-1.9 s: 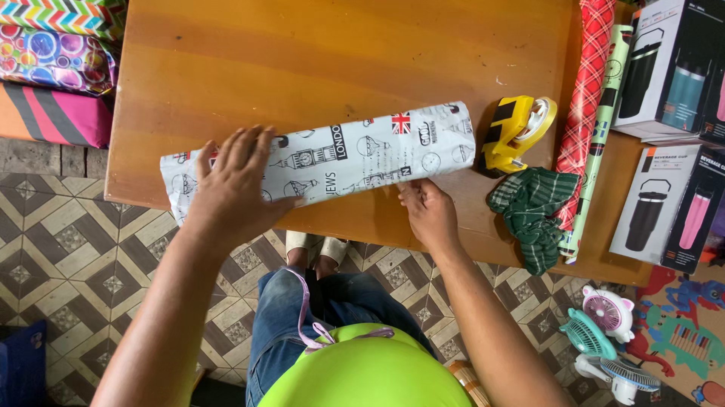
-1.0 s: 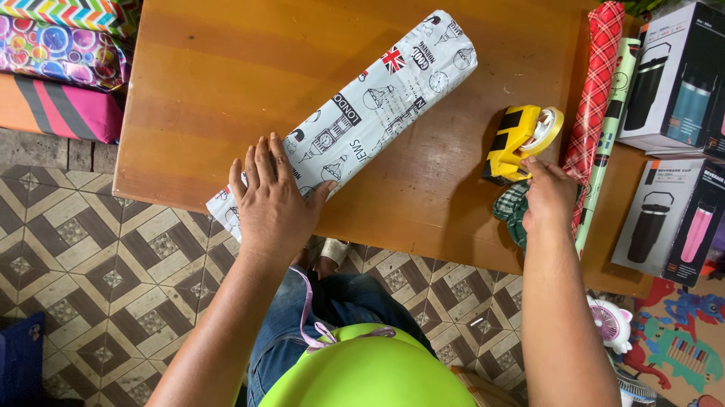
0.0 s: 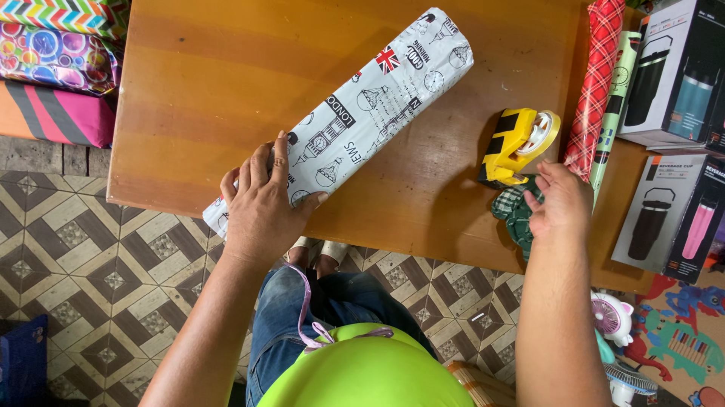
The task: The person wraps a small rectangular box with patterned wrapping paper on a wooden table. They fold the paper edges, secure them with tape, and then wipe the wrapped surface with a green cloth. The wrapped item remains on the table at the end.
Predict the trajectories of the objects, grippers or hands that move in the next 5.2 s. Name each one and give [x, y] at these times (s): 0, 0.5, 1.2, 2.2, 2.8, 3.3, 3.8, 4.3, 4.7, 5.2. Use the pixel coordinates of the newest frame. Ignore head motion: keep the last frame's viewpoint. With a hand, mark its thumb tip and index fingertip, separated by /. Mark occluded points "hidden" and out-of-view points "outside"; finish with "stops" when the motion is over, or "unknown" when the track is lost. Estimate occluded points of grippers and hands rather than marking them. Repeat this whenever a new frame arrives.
box wrapped in white London-print paper: [341, 122] [340, 121] [341, 122] [335, 124] [328, 132] [331, 132] [332, 129] [331, 131] [333, 131] [322, 134]
left hand: [325, 199]/[278, 137] [325, 198]/[277, 137] [324, 199]/[278, 138] [324, 197]/[276, 138] [321, 198]/[275, 137] [326, 200]/[281, 139] [328, 200]/[283, 139] [328, 200]/[283, 139] [331, 202]/[282, 141] [317, 205]/[267, 148]
right hand: [548, 163]/[545, 163] [532, 187]/[523, 191] [504, 190]/[497, 198] [380, 226]/[384, 220] [367, 194]/[360, 185] [361, 180]/[362, 176] [359, 164]/[364, 162] [356, 186]/[355, 139] [357, 152]/[370, 93] [355, 109]/[377, 77]

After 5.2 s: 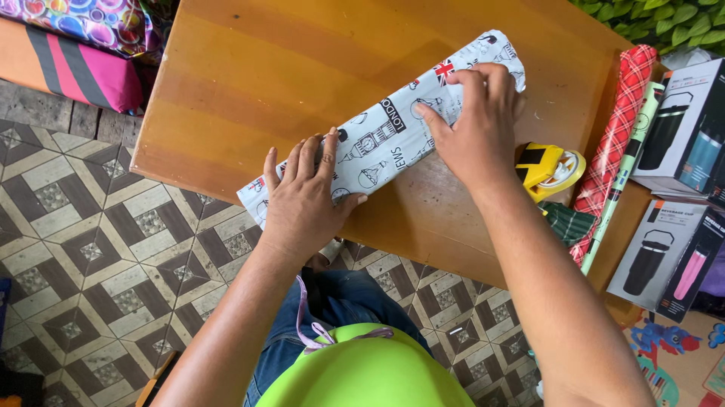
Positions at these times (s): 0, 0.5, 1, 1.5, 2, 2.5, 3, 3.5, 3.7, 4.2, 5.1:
box wrapped in white London-print paper: [385, 130] [415, 129] [413, 98] [429, 100] [435, 89] [433, 86] [435, 88] [437, 89] [432, 89] [424, 81] [424, 81]
left hand: [364, 198]/[328, 132] [301, 169]/[288, 141] [331, 202]/[322, 179] [364, 178]/[364, 144] [363, 178]/[367, 137] [366, 186]/[366, 137] [367, 192]/[365, 139] [366, 191]/[364, 137] [366, 191]/[364, 138] [332, 175]/[313, 128] [331, 177]/[320, 131]
right hand: [422, 112]/[454, 85] [425, 228]/[441, 205] [441, 139]/[437, 124] [430, 220]/[445, 194] [447, 207]/[431, 189] [434, 209]/[429, 190] [435, 209]/[428, 190] [440, 221]/[436, 191] [431, 216]/[446, 193] [419, 210]/[451, 193] [420, 208]/[448, 190]

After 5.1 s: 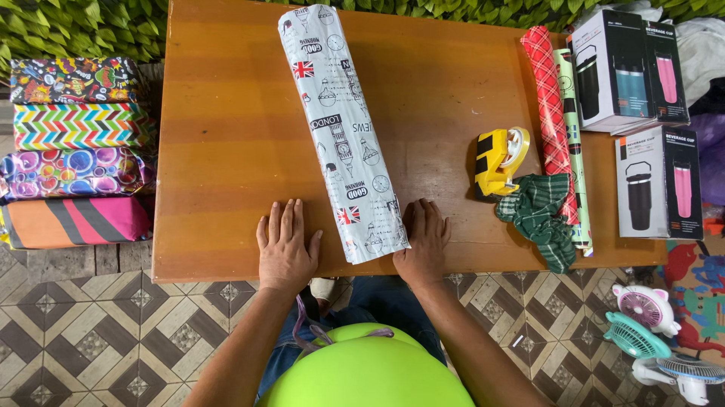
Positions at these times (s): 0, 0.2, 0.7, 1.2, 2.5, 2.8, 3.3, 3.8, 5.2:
box wrapped in white London-print paper: [342, 135] [342, 135] [342, 135] [341, 135] [364, 101] [368, 103] [371, 109] stops
left hand: [318, 233]/[295, 202] [318, 232]/[296, 202] [335, 264]/[314, 226] [349, 256]/[328, 219] [330, 222]/[324, 189] [327, 221]/[322, 186] [323, 223]/[320, 187] [340, 238]/[324, 203] [325, 229]/[321, 190]
right hand: [400, 226]/[418, 203] [398, 227]/[418, 203] [401, 247]/[400, 219] [379, 274]/[383, 256] [350, 241]/[353, 220] [380, 217]/[400, 193] [407, 209]/[410, 179] [388, 230]/[396, 201] [372, 217]/[400, 188]

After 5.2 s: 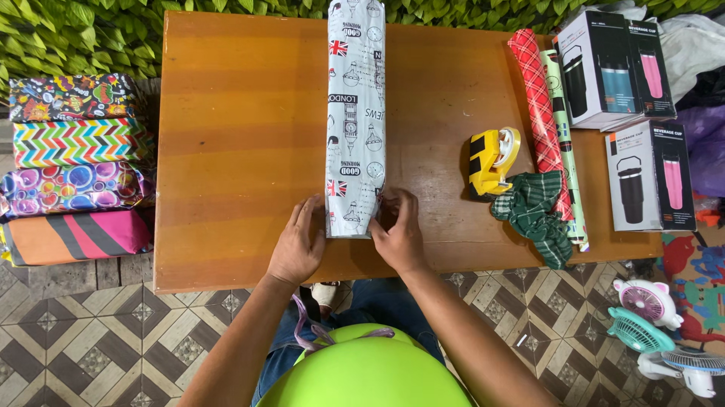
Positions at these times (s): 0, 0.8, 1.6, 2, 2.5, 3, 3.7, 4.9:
box wrapped in white London-print paper: [356, 116] [354, 113] [338, 109] [309, 106] [305, 104] [308, 106] [303, 106] [302, 104]
left hand: [320, 232]/[314, 194] [330, 208]/[330, 173] [367, 195]/[338, 139] [345, 194]/[310, 138] [335, 188]/[326, 144] [334, 188]/[329, 147] [337, 190]/[342, 143] [341, 190]/[342, 143]
right hand: [366, 218]/[392, 189] [372, 191]/[401, 146] [363, 191]/[376, 159] [352, 194]/[354, 157] [360, 186]/[371, 179] [363, 182]/[376, 180] [360, 180]/[379, 182] [344, 191]/[354, 190]

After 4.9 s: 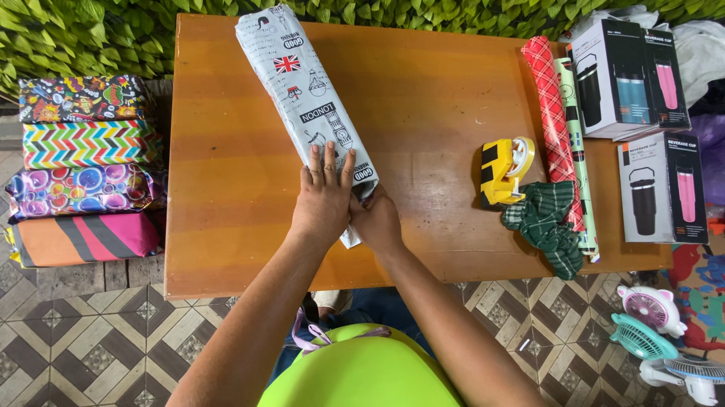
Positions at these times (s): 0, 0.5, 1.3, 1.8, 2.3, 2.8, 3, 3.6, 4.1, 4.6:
left hand: [346, 196]/[349, 149] [358, 202]/[347, 152] [351, 195]/[346, 153] [329, 188]/[349, 151] [337, 203]/[347, 153] [348, 189]/[342, 148] [345, 195]/[332, 147] [345, 192]/[330, 144] [348, 193]/[333, 144] [349, 196]/[336, 147]
right hand: [349, 197]/[360, 195] [361, 199]/[355, 195] [332, 240]/[338, 221] [338, 238]/[349, 216] [347, 225]/[345, 202] [374, 187]/[363, 158] [369, 187]/[361, 160] [334, 254]/[342, 230] [334, 232]/[341, 229] [342, 243]/[349, 242]

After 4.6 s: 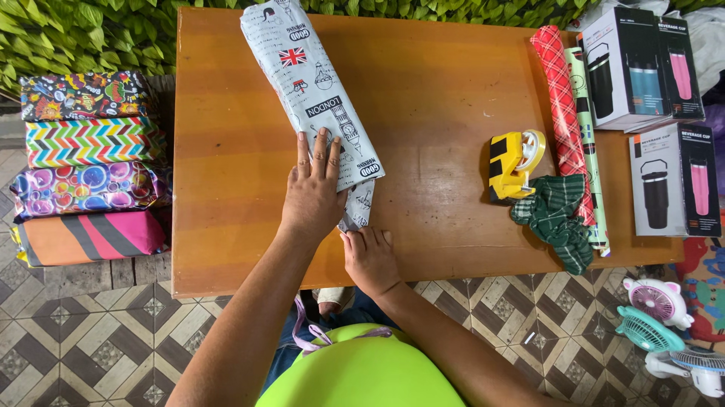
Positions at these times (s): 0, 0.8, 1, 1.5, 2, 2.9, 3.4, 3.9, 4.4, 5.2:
right hand: [342, 238]/[348, 236] [345, 237]/[352, 227] [357, 236]/[359, 225] [363, 236]/[368, 227] [360, 206]/[363, 215] [354, 207]/[352, 210] [356, 225]/[365, 202] [363, 213]/[360, 206] [363, 218]/[358, 208] [357, 210]/[358, 207]

